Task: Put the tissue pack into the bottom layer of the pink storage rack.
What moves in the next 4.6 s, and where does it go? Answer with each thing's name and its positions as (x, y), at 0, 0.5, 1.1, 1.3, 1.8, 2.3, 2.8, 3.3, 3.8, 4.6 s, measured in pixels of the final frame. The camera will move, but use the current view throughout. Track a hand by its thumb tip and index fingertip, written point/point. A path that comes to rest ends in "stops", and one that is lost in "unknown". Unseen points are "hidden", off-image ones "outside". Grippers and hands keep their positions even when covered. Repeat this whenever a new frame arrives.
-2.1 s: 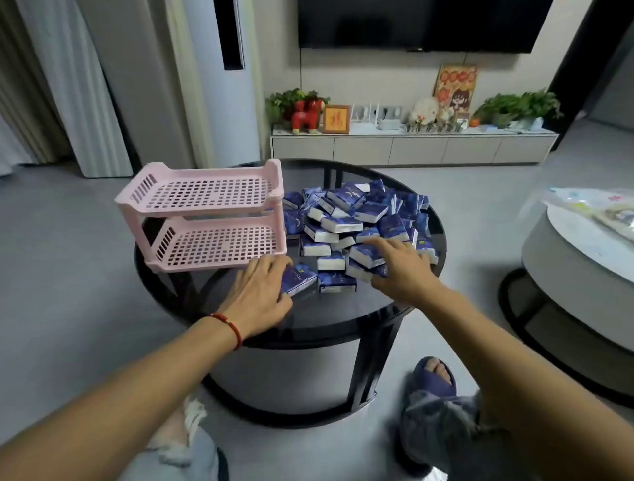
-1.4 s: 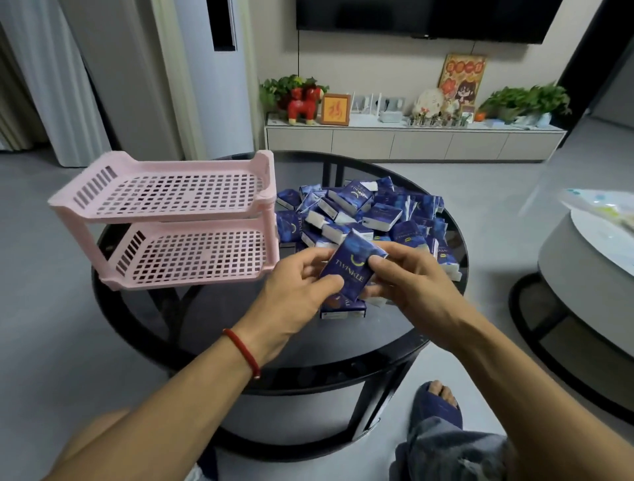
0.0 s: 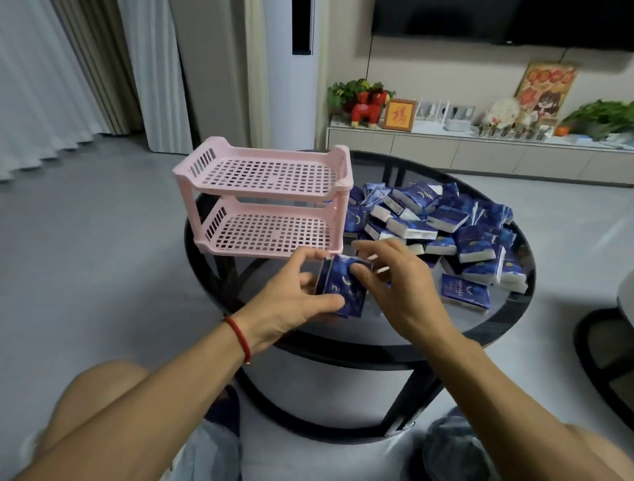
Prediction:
blue tissue pack: (326, 277) (282, 254) (294, 209) (306, 204) hidden hidden hidden hidden hidden hidden
blue tissue pack: (347, 286) (282, 274) (297, 232) (308, 227) (319, 220) stops
blue tissue pack: hidden (382, 297) (382, 297) (382, 297) (382, 297) (382, 297) (382, 297) (382, 297) (382, 297) (399, 299)
left hand: (342, 306)/(331, 262) (280, 292)/(278, 252) (301, 243)/(288, 216) (309, 238)/(302, 219) (325, 228)/(316, 203) (323, 232)/(316, 212) (319, 232)/(311, 213) (321, 235)/(311, 216) (294, 248)/(287, 220) (342, 294)/(341, 269)
right hand: (353, 265)/(352, 246) (334, 252)/(344, 228) (337, 215)/(341, 220) (338, 219)/(340, 223) (343, 224)/(342, 222) (343, 227)/(345, 225) (343, 228)/(345, 226) (344, 230)/(345, 227) (366, 252)/(362, 252) (387, 254)/(376, 281)

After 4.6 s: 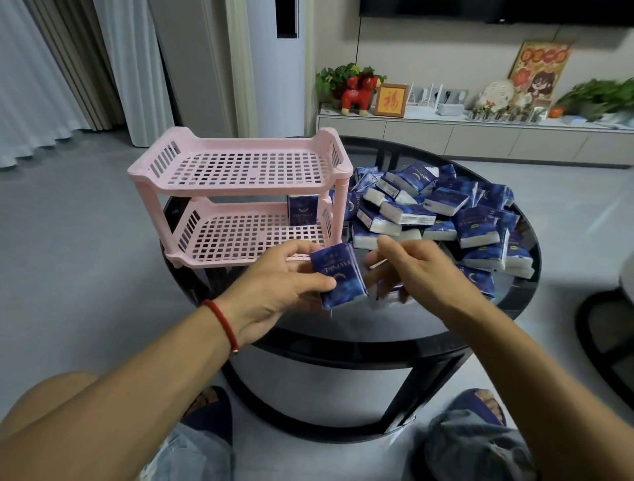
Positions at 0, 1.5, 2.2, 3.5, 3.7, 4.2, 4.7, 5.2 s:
blue tissue pack: (339, 276) (312, 257) (308, 243) (302, 197) stops
blue tissue pack: (394, 291) (334, 273) (308, 270) (302, 217) stops
left hand: (331, 288)/(329, 260) (327, 304)/(315, 260) (301, 279)/(297, 244) (306, 234)/(290, 200) (310, 231)/(293, 197) (312, 235)/(297, 201) (312, 234)/(298, 201) (312, 236)/(289, 201)
right hand: (379, 240)/(368, 271) (325, 265)/(349, 278) (311, 271)/(324, 231) (333, 230)/(334, 219) (334, 227)/(334, 220) (336, 226)/(335, 222) (387, 257)/(387, 254) (373, 282)/(379, 264)

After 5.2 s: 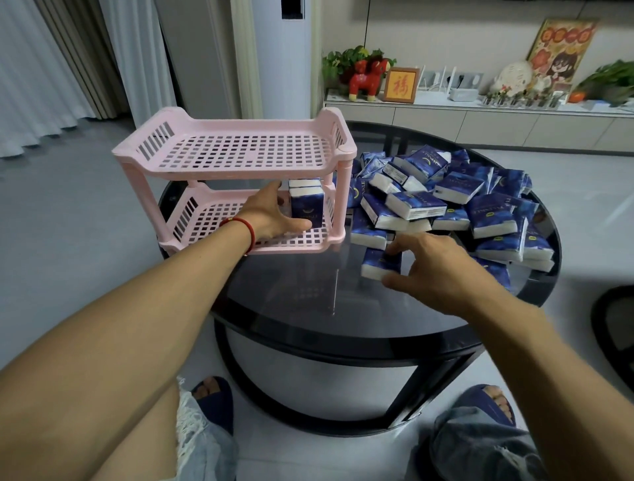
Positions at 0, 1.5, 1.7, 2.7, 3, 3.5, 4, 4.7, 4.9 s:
blue tissue pack: (307, 206) (294, 186) stops
blue tissue pack: (380, 264) (331, 257) (317, 260) (307, 220) (292, 194) (306, 200) stops
blue tissue pack: (371, 236) (382, 241) (347, 270) (312, 247) (301, 220) (309, 222) stops
left hand: (315, 226)/(291, 189) (322, 255)/(322, 233) (316, 270)/(323, 243) (305, 258)/(301, 217) (296, 231)/(286, 194) (318, 240)/(296, 190) (312, 232)/(297, 186) (317, 239)/(298, 186) (311, 238)/(290, 192)
right hand: (379, 274)/(387, 255) (409, 223)/(391, 229) (368, 252)/(355, 252) (325, 263)/(333, 229) (352, 242)/(351, 220) (328, 240)/(333, 210) (331, 235)/(333, 217) (347, 233)/(343, 206) (411, 228)/(400, 219)

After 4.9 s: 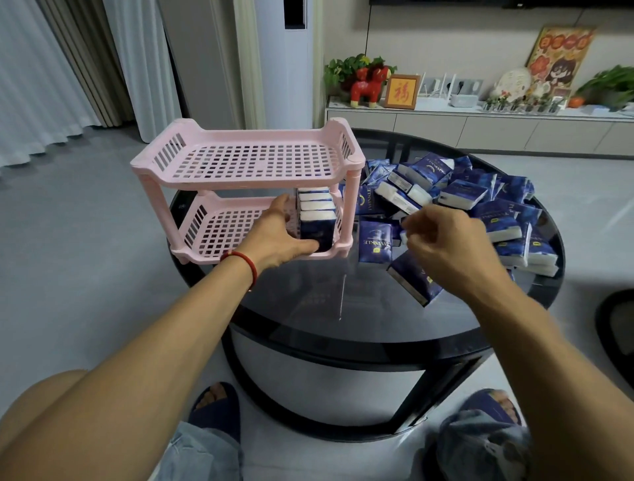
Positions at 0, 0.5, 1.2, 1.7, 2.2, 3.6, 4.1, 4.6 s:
blue tissue pack: (318, 228) (317, 212) stops
blue tissue pack: (414, 278) (402, 267) (302, 239) (316, 230) (313, 229) (315, 233) stops
blue tissue pack: (486, 279) (486, 279) (486, 279) (486, 279) (486, 279) (486, 279) (450, 296) (376, 281)
left hand: (319, 244)/(298, 200) (333, 275)/(335, 252) (301, 252)/(290, 229) (313, 239)/(296, 219) (315, 244)/(306, 209) (318, 256)/(303, 214) (379, 289)/(387, 275) (368, 293)/(370, 287)
right hand: (417, 235)/(405, 226) (417, 256)/(399, 275) (356, 250)/(349, 257) (335, 244)/(339, 211) (317, 237)/(332, 220) (391, 240)/(388, 218) (457, 305)/(436, 273) (394, 291)/(385, 255)

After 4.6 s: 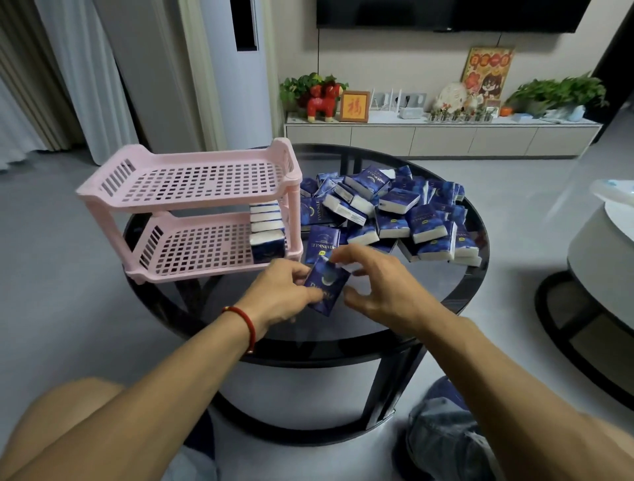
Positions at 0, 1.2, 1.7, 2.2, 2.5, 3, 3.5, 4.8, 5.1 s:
blue tissue pack: (326, 285) (289, 281) (288, 268) (229, 240) (211, 221) (235, 205) (235, 205) hidden hidden
blue tissue pack: (322, 243) (312, 288) (293, 290) (235, 268) (219, 246) (241, 225) (239, 222) (234, 227) (234, 227)
left hand: (320, 296)/(322, 291) (311, 297)/(299, 269) (295, 310)/(282, 263) (231, 278)/(224, 243) (218, 250)/(203, 224) (237, 225)/(225, 202) (242, 234)/(229, 208) (260, 271)/(260, 253) (259, 267)/(255, 246)
right hand: (342, 292)/(332, 260) (316, 258)/(327, 266) (294, 294)/(293, 256) (301, 240)/(308, 221) (292, 225)/(298, 233) (303, 220)/(303, 227) (304, 225)/(306, 232) (347, 224)/(343, 211) (386, 215)/(389, 189)

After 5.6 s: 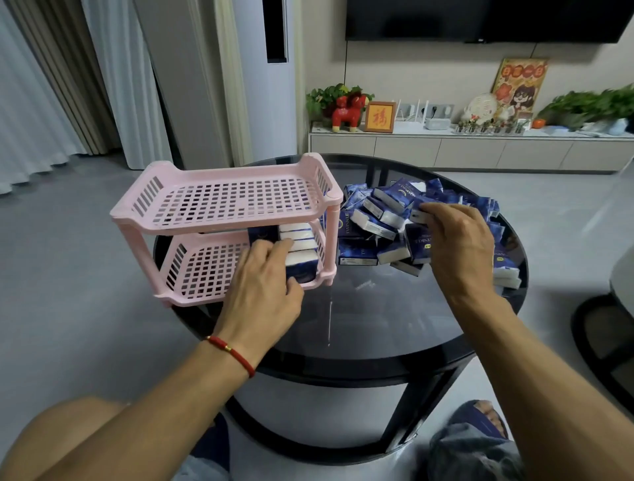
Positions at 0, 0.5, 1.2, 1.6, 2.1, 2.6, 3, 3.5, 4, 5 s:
blue tissue pack: (424, 213) (359, 288) (347, 293) (348, 292) (348, 299) (331, 287) (321, 290) (240, 254) (260, 233) (262, 227)
blue tissue pack: hidden hidden (419, 285) (418, 286) (379, 310) (342, 308) (324, 313) (246, 278) (265, 254) (265, 246)
left hand: (292, 277)/(293, 241) (346, 291)/(350, 278) (338, 295)/(338, 278) (339, 295)/(338, 278) (345, 310)/(351, 293) (343, 334)/(325, 290) (328, 330)/(322, 282) (248, 291)/(237, 252) (268, 264)/(250, 232) (266, 256)/(261, 232)
right hand: (431, 220)/(427, 205) (409, 266)/(402, 244) (407, 289)/(403, 278) (433, 261)/(419, 261) (376, 277)/(382, 272) (341, 314)/(342, 274) (324, 323)/(328, 281) (316, 267)/(327, 244) (306, 269)/(317, 255) (323, 257)/(317, 254)

